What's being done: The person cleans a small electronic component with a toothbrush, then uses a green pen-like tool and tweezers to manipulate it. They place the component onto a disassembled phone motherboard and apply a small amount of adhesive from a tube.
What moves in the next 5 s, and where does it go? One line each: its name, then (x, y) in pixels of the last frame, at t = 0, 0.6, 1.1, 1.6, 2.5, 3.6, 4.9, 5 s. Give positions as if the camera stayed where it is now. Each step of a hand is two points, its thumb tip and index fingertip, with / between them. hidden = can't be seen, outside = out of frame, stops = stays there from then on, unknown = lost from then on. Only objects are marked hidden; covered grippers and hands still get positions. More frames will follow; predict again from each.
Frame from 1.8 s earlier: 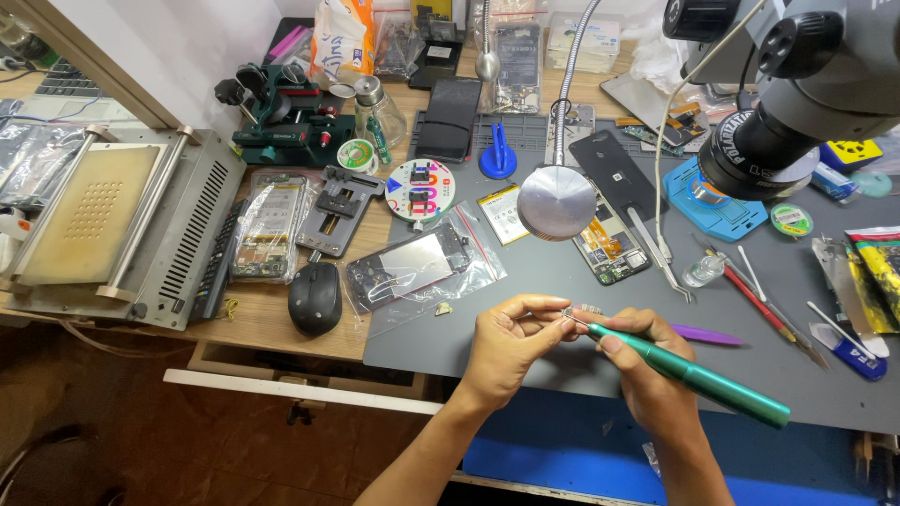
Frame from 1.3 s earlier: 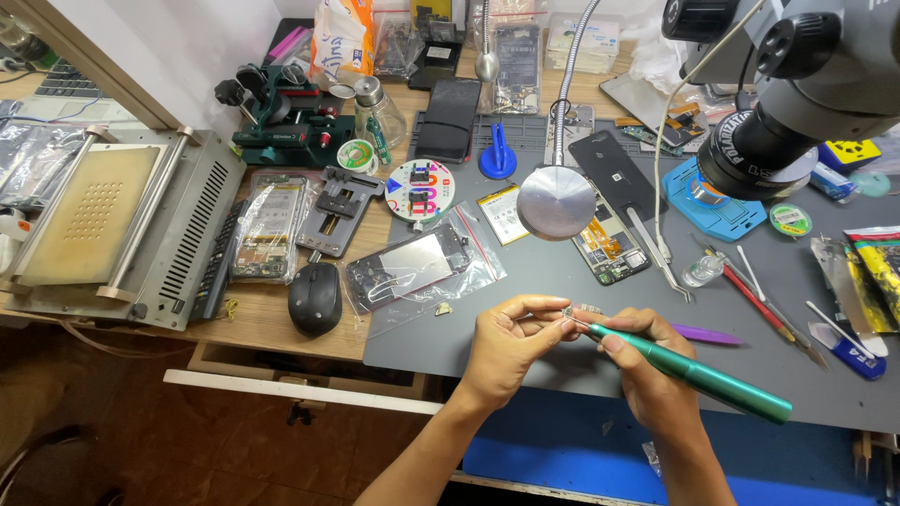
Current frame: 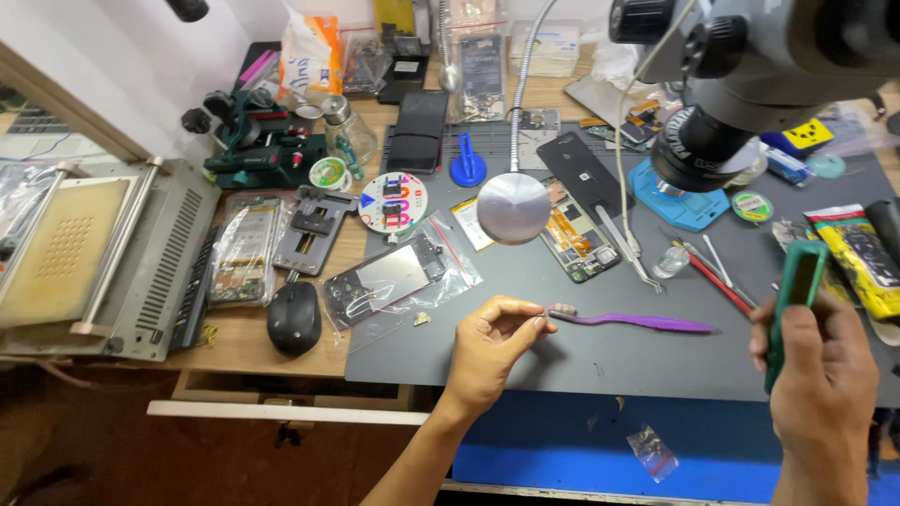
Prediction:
green pen-like rotary tool: (796, 302) (760, 264) (749, 269) stops
tiny white component: (544, 315) (527, 313) (513, 311) stops
left hand: (542, 322)/(539, 313) (511, 308)/(513, 297) (477, 257)/(478, 249) (472, 232)/(474, 231) (504, 283)/(505, 274) (512, 287)/(514, 276) stops
right hand: (792, 305)/(786, 287) (747, 271)/(770, 247) (715, 278)/(715, 264) (647, 302)/(643, 291) (525, 283)/(523, 275) stops

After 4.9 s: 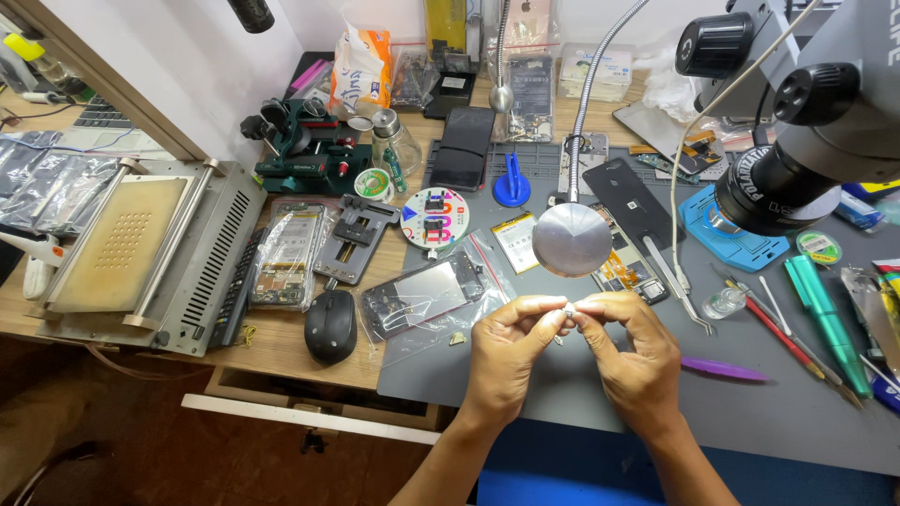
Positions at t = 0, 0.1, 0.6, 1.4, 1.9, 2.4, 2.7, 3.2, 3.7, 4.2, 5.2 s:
tiny metallic electronic component: (570, 308) (569, 309) (569, 311) (570, 311) (569, 310) (566, 310) (565, 311) (562, 314) (561, 315) (555, 314) (552, 319)
left hand: (562, 316)/(566, 303) (561, 317)/(566, 302) (563, 316)/(566, 302) (562, 316)/(565, 302) (564, 320)/(566, 302) (561, 319)/(567, 298) (559, 318)/(566, 300) (560, 316)/(564, 316) (556, 319)/(562, 318) (554, 321)/(558, 322) (548, 327)/(553, 332)
right hand: (580, 316)/(581, 309) (580, 317)/(581, 309) (580, 318)/(578, 310) (581, 319)/(581, 313) (578, 320)/(580, 313) (574, 321)/(576, 313) (573, 323)/(574, 309) (572, 321)/(572, 315) (571, 323)/(571, 317) (566, 327)/(563, 317) (563, 332)/(562, 328)

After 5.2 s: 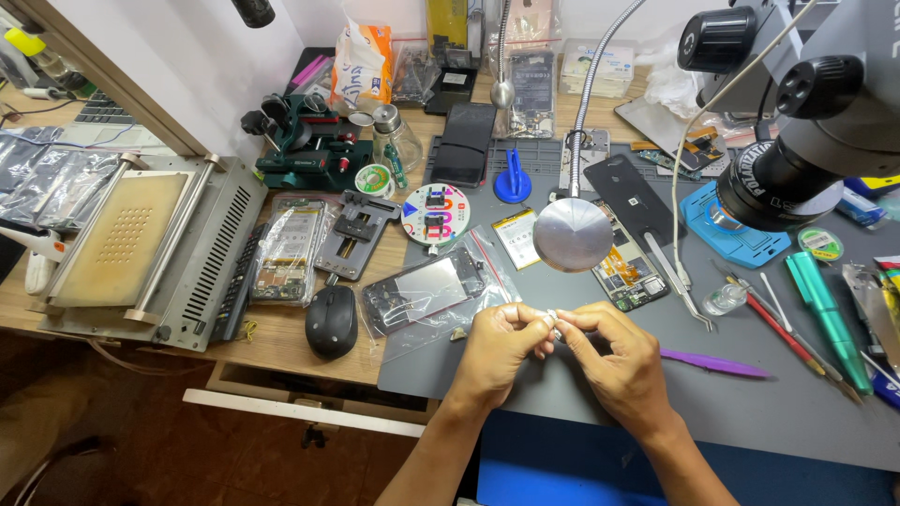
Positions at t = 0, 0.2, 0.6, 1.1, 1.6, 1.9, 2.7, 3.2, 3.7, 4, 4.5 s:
left hand: (548, 323)/(553, 327) (551, 325)/(551, 329) (553, 322)/(557, 326) (552, 323)/(553, 326) (553, 325)/(552, 330) (553, 325)/(551, 331) (556, 320)/(559, 323) (555, 314)/(556, 310) (553, 316)/(556, 316) stops
right hand: (564, 328)/(563, 324) (563, 328)/(563, 327) (567, 326)/(562, 322) (566, 326)/(560, 321) (563, 329)/(561, 326) (564, 330)/(561, 327) (570, 320)/(563, 313) (575, 318)/(568, 317) (576, 320)/(571, 325) (574, 319)/(570, 314) (580, 313)/(571, 313)

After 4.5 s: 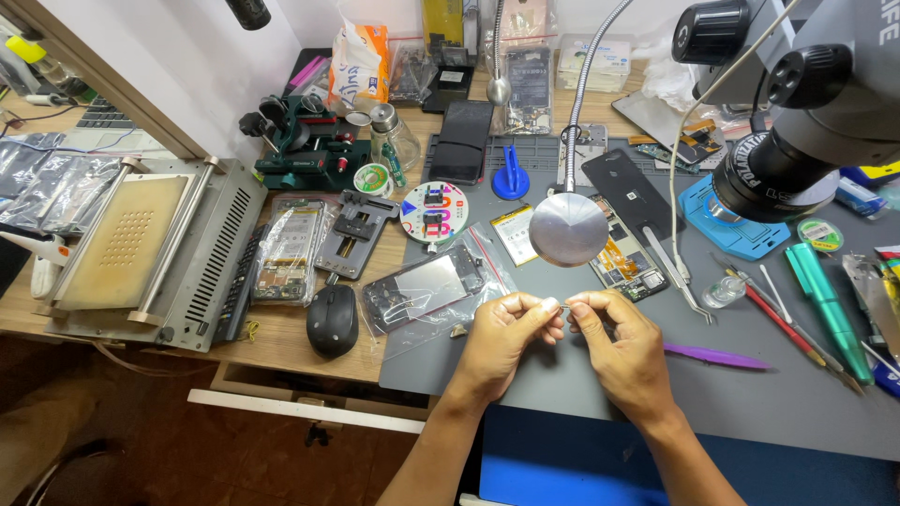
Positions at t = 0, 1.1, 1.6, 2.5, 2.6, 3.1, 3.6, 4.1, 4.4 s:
tiny metallic electronic component: (564, 306) (565, 309) (564, 307) (560, 313) (562, 312) (563, 308) (558, 294) (557, 312) (529, 297)
curved metal tweezers: (674, 275) (674, 275) (674, 275) (674, 275) (674, 275) (674, 275) (674, 275) (674, 275) (663, 251)
left hand: (554, 306)/(556, 317) (553, 307)/(560, 308) (554, 304)/(562, 301) (553, 308)/(557, 311) (554, 308)/(558, 310) (554, 311)/(556, 305) (556, 297)/(555, 295) (550, 313)/(548, 308) (522, 303)/(530, 300)
right hand: (579, 308)/(570, 308) (580, 309)/(570, 309) (579, 311)/(572, 312) (570, 313)/(569, 315) (571, 314)/(572, 316) (571, 310)/(565, 319) (569, 302)/(567, 293) (597, 320)/(594, 300) (674, 301)/(676, 285)

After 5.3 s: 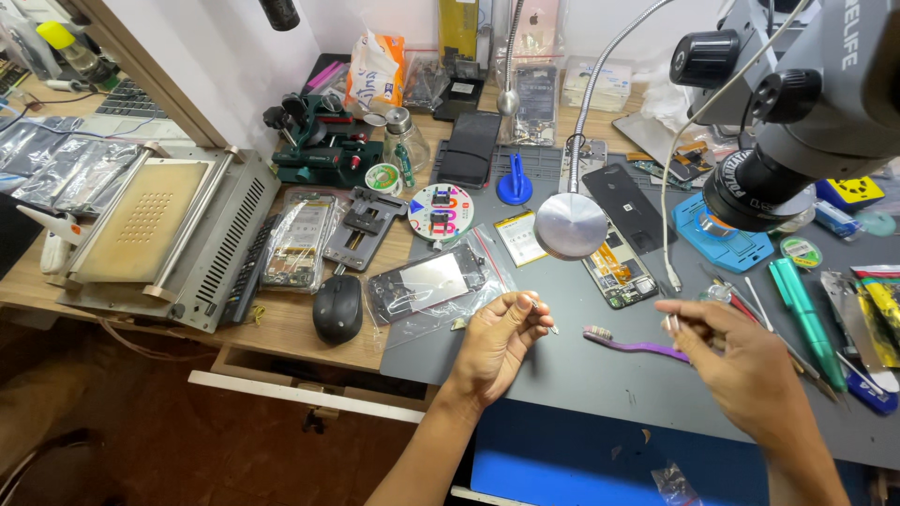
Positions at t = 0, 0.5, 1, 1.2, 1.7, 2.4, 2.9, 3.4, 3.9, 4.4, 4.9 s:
tiny metallic electronic component: (533, 297) (535, 299) (539, 302) (541, 304) (542, 303) (546, 304) (546, 304) (546, 303) (547, 304) stops
curved metal tweezers: (682, 325) (592, 319) (582, 319) (582, 321) (583, 322) (585, 324) stops
left hand: (524, 299)/(533, 300) (526, 302)/(536, 302) (534, 305)/(538, 304) (536, 305)/(541, 307) (537, 304)/(540, 304) stops
right hand: (673, 329)/(658, 305) (587, 330)/(585, 315) (570, 327)/(573, 324) (568, 328)/(572, 326) (570, 328)/(575, 329) (574, 327)/(574, 326) (576, 329)/(579, 328) (575, 327)/(574, 325) (575, 329)/(575, 323) (574, 329)/(573, 325) (574, 329)/(565, 320)

